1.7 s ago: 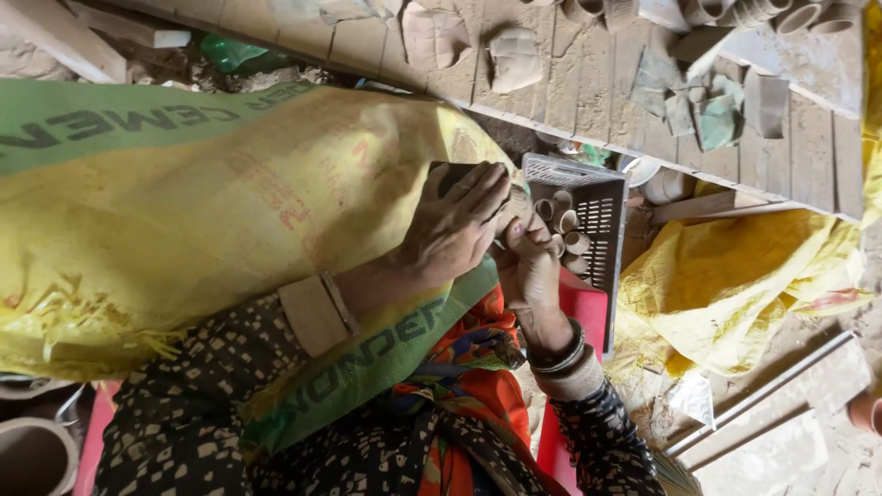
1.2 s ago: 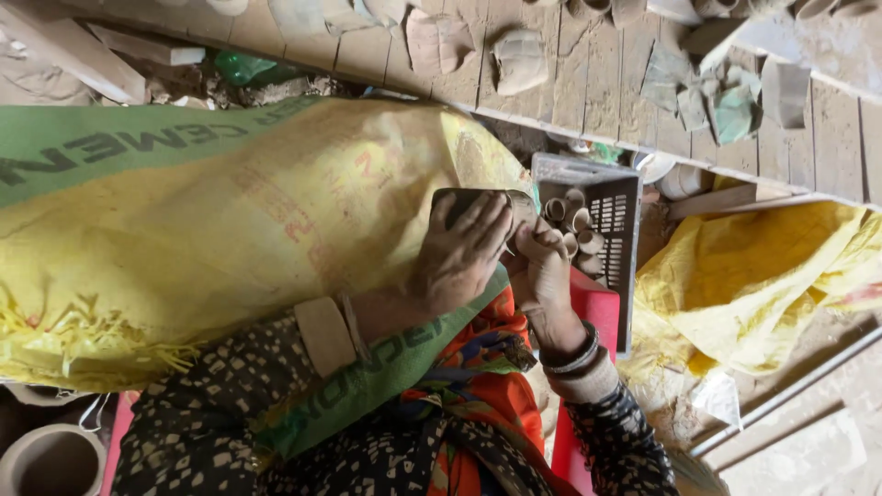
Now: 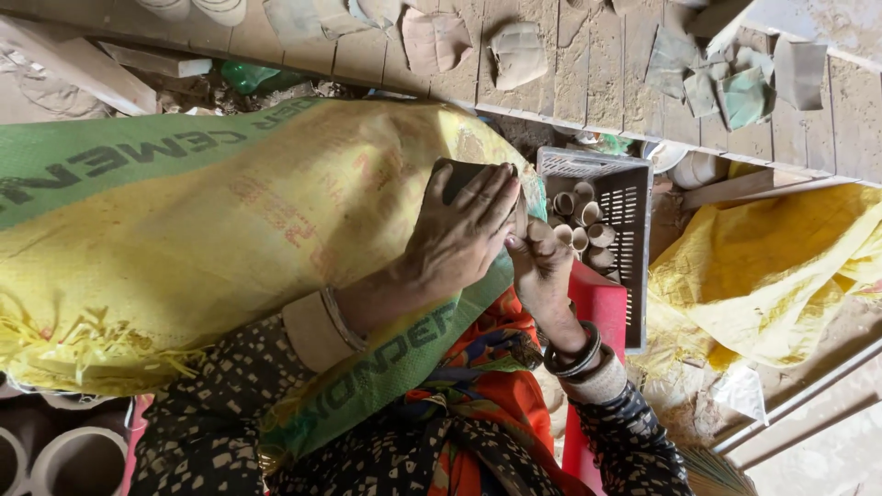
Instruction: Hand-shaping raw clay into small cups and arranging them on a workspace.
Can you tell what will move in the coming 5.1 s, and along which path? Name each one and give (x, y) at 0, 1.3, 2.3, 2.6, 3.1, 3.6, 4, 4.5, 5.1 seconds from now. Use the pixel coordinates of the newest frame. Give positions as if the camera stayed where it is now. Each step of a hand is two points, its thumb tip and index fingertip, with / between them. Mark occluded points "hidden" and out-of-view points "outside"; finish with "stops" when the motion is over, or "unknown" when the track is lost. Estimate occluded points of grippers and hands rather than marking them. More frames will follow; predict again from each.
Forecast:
small ribbed clay cup: (517, 216) (480, 245) (483, 256) (482, 253) (480, 248) (475, 258) (467, 266) (481, 245) (486, 252)
dark sandpaper piece: (469, 186) (464, 216) (466, 219) (479, 225) (469, 218) (465, 215) (458, 226) (467, 235) (464, 227)
left hand: (508, 232)/(511, 181) (487, 215)/(488, 173) (499, 229)/(502, 194) (512, 252)/(519, 197) (480, 195)/(504, 175) (487, 209)/(494, 167) (483, 207)/(497, 168) (476, 194)/(509, 207) (517, 264)/(528, 202)
right hand: (507, 237)/(510, 240) (493, 260)/(485, 251) (487, 266)/(484, 261) (494, 265)/(491, 259) (487, 275)/(480, 262) (478, 278)/(477, 260) (484, 283)/(475, 270) (493, 278)/(492, 257) (504, 267)/(496, 254)

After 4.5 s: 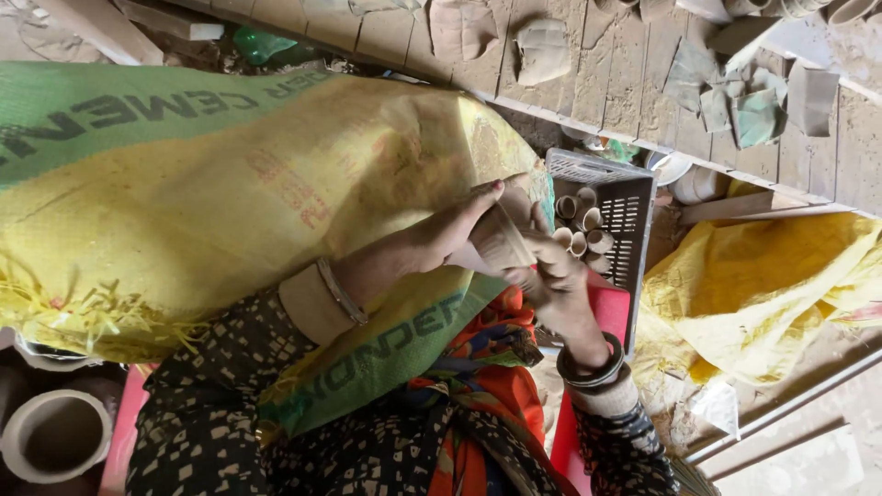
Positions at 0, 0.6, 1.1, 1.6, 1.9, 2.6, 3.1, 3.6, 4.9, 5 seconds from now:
small ribbed clay cup: (502, 238) (504, 246) (506, 251) (512, 236) (515, 240) (515, 253) (532, 243) hidden hidden hidden
dark sandpaper piece: (485, 227) (489, 219) (487, 219) (486, 224) (491, 212) (487, 227) (492, 220) (481, 225) (493, 213) (506, 226)
left hand: (500, 187)/(530, 203) (537, 261)/(558, 200) (522, 221)/(529, 179) (505, 195)/(529, 176) (510, 198)/(526, 160) (523, 249)/(525, 205) (524, 242)/(533, 191) (526, 275)/(536, 224) (533, 236)/(542, 190) (542, 267)/(563, 213)
right hand: (511, 272)/(512, 252) (518, 263)/(512, 249) (511, 262)/(505, 263) (512, 270)/(515, 253) (512, 269)/(514, 256) (515, 273)/(510, 249) (515, 268)/(517, 255) (527, 263)/(525, 239) (504, 283)/(501, 275) (513, 283)/(511, 275)

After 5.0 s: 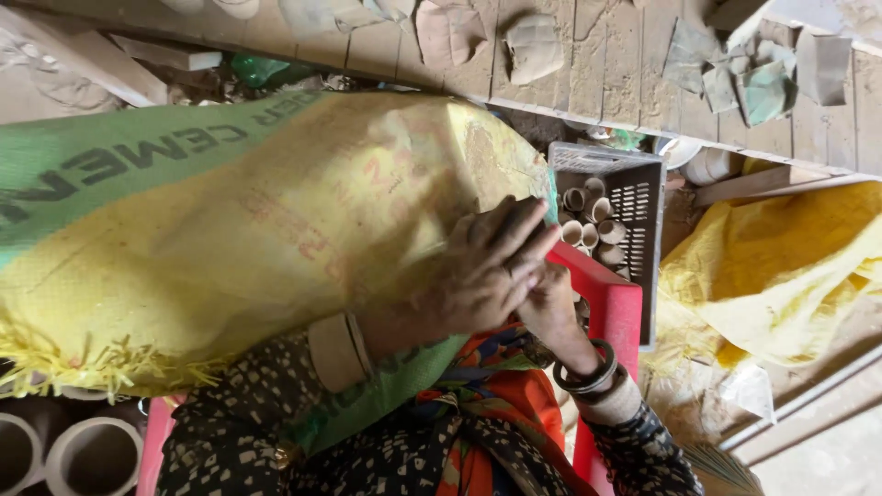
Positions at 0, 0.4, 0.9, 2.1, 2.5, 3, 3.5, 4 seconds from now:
dark sandpaper piece: (498, 231) (484, 202) (474, 223) (551, 256) (527, 259) (528, 306) (559, 265) (531, 178)
left hand: (538, 269)/(553, 214) (476, 179)/(497, 155) (484, 198)/(510, 173) (544, 315)/(600, 290) (557, 279)/(556, 215) (527, 362)/(565, 350) (577, 259)/(592, 228) (557, 206)/(555, 154)
right hand: (516, 286)/(513, 279) (528, 270)/(532, 253) (561, 250)/(560, 237) (571, 228)/(509, 225) (527, 252)/(508, 245) (528, 269)/(537, 252) (537, 206)/(529, 191) (538, 216)/(527, 194)

